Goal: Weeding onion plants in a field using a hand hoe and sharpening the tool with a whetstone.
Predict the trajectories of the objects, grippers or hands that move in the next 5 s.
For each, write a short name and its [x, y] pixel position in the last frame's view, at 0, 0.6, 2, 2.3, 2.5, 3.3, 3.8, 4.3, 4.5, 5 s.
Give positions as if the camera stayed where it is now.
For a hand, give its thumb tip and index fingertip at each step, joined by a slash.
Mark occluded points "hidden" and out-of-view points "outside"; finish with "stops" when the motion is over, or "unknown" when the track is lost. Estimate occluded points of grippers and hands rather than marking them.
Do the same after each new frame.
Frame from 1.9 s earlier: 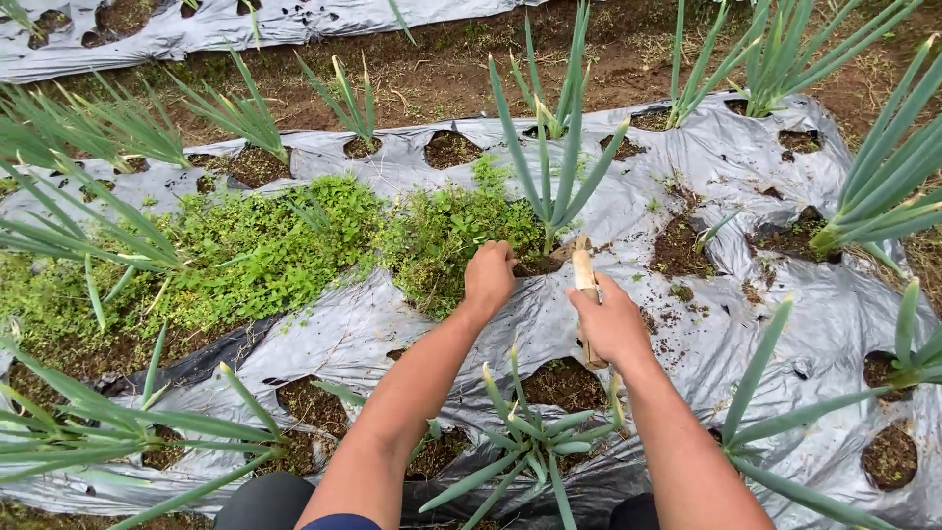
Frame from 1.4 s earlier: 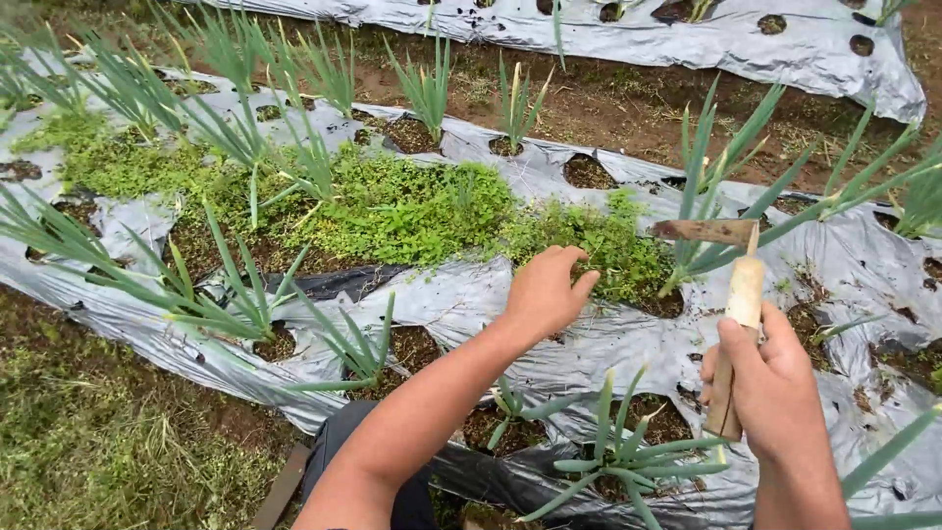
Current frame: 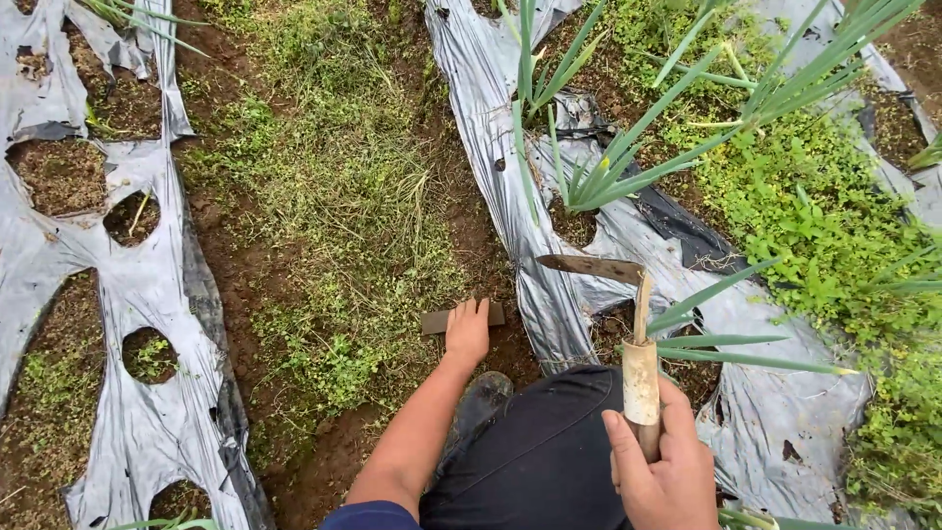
hand hoe with wooden handle: [640, 361] [662, 361] hidden outside outside outside outside outside outside outside
rectangular brown whetstone: [462, 318] [496, 292] [895, 522] outside outside outside outside outside outside outside
left hand: [474, 332]/[485, 301] [503, 312]/[492, 282] [922, 455]/outside outside [927, 477]/outside outside [929, 486]/outside outside outside [922, 508]/outside
right hand: [613, 419]/[636, 381] [634, 416]/[655, 381] unknown

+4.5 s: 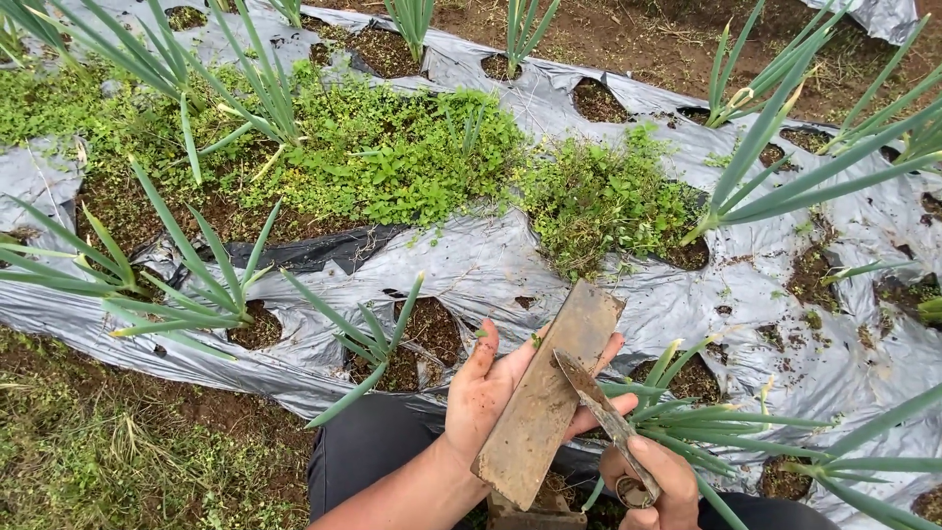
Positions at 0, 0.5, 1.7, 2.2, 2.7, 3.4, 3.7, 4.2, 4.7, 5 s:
hand hoe with wooden handle: [633, 459] [608, 489] [694, 477] [642, 498] [671, 500] [676, 457] [758, 519] [757, 471] [658, 464] [639, 452]
rectangular brown whetstone: [549, 395] [551, 404] [565, 400] [580, 447] [489, 392] [539, 398] [550, 402] [605, 453] [558, 412] [544, 403]
left hand: [486, 320]/[594, 314] [476, 332]/[582, 319] [573, 377]/[538, 293] [579, 418]/[597, 423] [497, 335]/[534, 354] [516, 378]/[551, 344] [533, 360]/[541, 321] [602, 413]/[617, 419] [545, 350]/[604, 353] [533, 364]/[552, 352]
right hand: [643, 493]/[639, 431] outside/[592, 456] [752, 456]/[684, 388] outside/[621, 459] [716, 491]/[679, 440] [676, 413]/[647, 426] [743, 466]/[790, 454] [709, 420]/[803, 439] [674, 492]/[653, 421] [638, 478]/[630, 410]

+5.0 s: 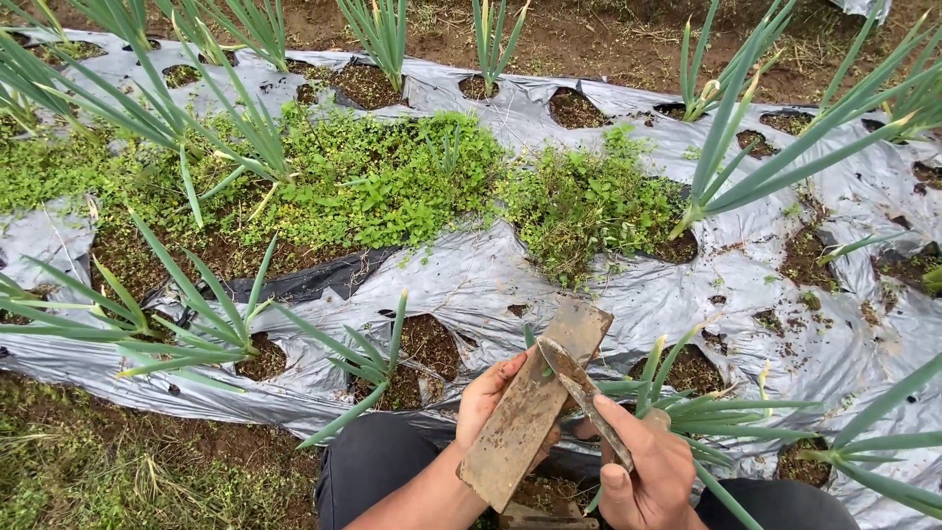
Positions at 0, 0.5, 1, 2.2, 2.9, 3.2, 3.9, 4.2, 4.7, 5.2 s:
hand hoe with wooden handle: [615, 439] [591, 412] [608, 432] [557, 428] [565, 426] [573, 438] [556, 415] [546, 424] [549, 418] [559, 408]
rectangular brown whetstone: [534, 403] [511, 356] [519, 395] [435, 363] [468, 381] [468, 397] [480, 386] [485, 381] [483, 382] [471, 376]
left hand: [520, 366]/[538, 353] [470, 316]/[528, 286] [461, 345]/[532, 303] [361, 338]/[426, 272] [402, 349]/[478, 303] [398, 347]/[474, 300] [410, 365]/[493, 324] [411, 358]/[492, 318] [404, 349]/[495, 307] [399, 346]/[487, 303]
right hand: [614, 464]/[606, 400] [567, 418]/[563, 352] [571, 459]/[558, 419] [501, 518]/[474, 475] [521, 464]/[513, 430] [524, 485]/[514, 449] [509, 455]/[497, 424] [504, 451]/[536, 373] [536, 394]/[522, 370] [534, 430]/[521, 408]

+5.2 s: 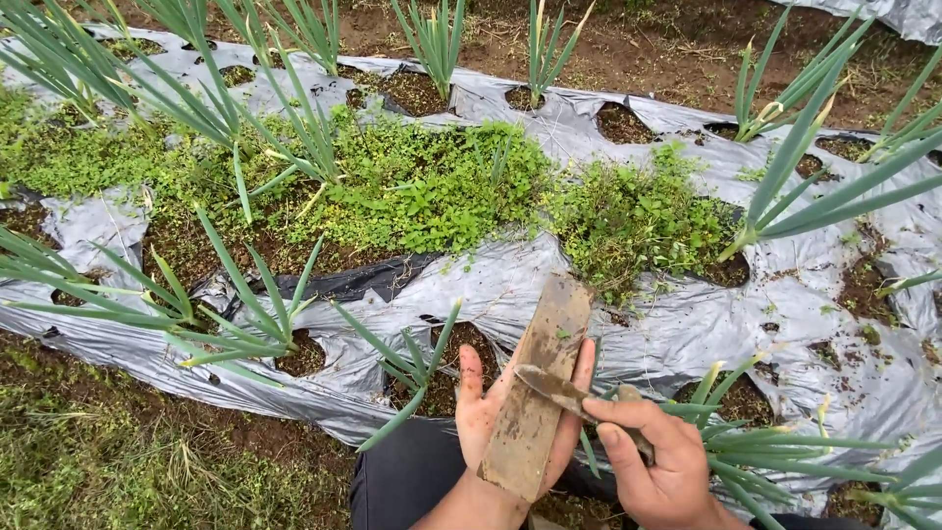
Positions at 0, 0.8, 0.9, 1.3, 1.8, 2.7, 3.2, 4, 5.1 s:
hand hoe with wooden handle: [626, 427] [637, 409] [609, 457] [617, 469] [630, 462] [642, 428] [629, 456] [631, 459] [758, 430]
rectangular brown whetstone: [536, 387] [537, 387] [535, 384] [539, 389] [529, 388] [565, 412] [553, 396] [533, 395] [547, 375]
left hand: [464, 351]/[554, 315] [466, 345]/[553, 309] [468, 348]/[554, 311] [467, 347]/[554, 311] [457, 350]/[540, 310] [484, 397]/[516, 365] [475, 360]/[568, 323] [454, 359]/[547, 314] [539, 369]/[517, 276]
right hand: [600, 448]/[584, 424] [613, 420]/[602, 394] [581, 481]/[569, 449] [583, 489]/[575, 456] [588, 477]/[585, 446] [609, 457]/[598, 424] [593, 492]/[589, 457] [594, 488]/[589, 462] [777, 325]/[709, 288]

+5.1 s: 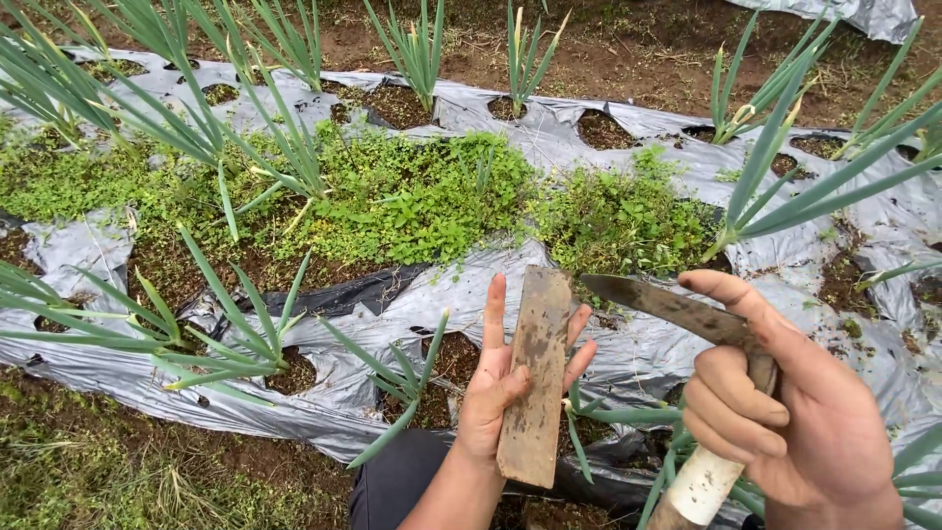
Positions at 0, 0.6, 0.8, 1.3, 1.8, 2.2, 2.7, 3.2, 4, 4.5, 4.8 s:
hand hoe with wooden handle: [739, 420] [667, 451] [651, 468] [627, 371] [661, 349] [683, 345] [685, 358] [678, 387] [643, 425] [650, 422] [706, 402]
rectangular brown whetstone: [536, 377] [556, 383] [554, 383] [517, 359] [525, 358] [535, 360] [539, 371] [532, 379] [533, 382] [532, 392] [535, 384]
left hand: [527, 370]/[503, 281] [560, 352]/[561, 371] [555, 352]/[557, 367] [490, 328]/[509, 325] [441, 339]/[452, 283] [444, 329]/[514, 277] [508, 334]/[516, 292] [507, 332]/[538, 315] [510, 323]/[562, 301] [509, 333]/[561, 313] [511, 331]/[561, 311]
right hand: [751, 316]/[685, 283] [661, 360]/[606, 342] [669, 424]/[642, 357] [661, 478]/[661, 407] [699, 444]/[679, 407] [725, 438]/[703, 390] [719, 424]/[695, 412] [695, 423]/[672, 391] [676, 455]/[651, 394] [673, 476]/[658, 411] [710, 466]/[700, 403]

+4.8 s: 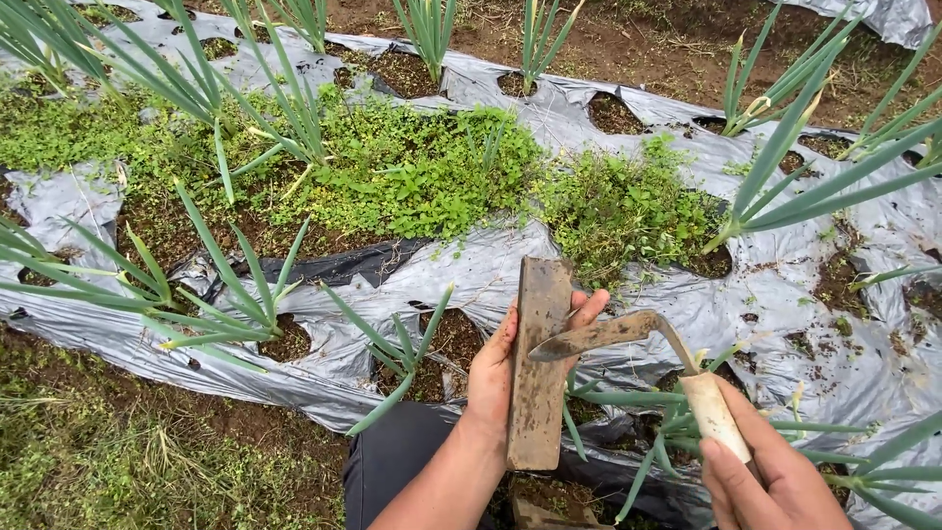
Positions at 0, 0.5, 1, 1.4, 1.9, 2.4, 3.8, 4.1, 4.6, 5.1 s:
hand hoe with wooden handle: [702, 390] [687, 431] [689, 417] [709, 383] [676, 398] [676, 422] [723, 395] [712, 426] [705, 402] [705, 418]
rectangular brown whetstone: [539, 364] [544, 373] [553, 376] [554, 375] [548, 370] [543, 373] [557, 377] [562, 390] [565, 380] [569, 392]
left hand: [518, 310]/[568, 292] [522, 314]/[580, 301] [533, 313]/[596, 307] [535, 320]/[580, 298] [524, 314]/[578, 300] [519, 312]/[577, 304] [537, 329]/[578, 302] [541, 325]/[591, 307] [546, 322]/[595, 308] [551, 329]/[605, 319]
right hand: [703, 451]/[695, 391] [713, 474]/[705, 400] [713, 455]/[698, 388] [709, 447]/[708, 375] [698, 441]/[694, 376] [702, 455]/[688, 393] [737, 456]/[730, 384] [742, 470]/[724, 394] [718, 465]/[710, 389] [704, 482]/[688, 410]

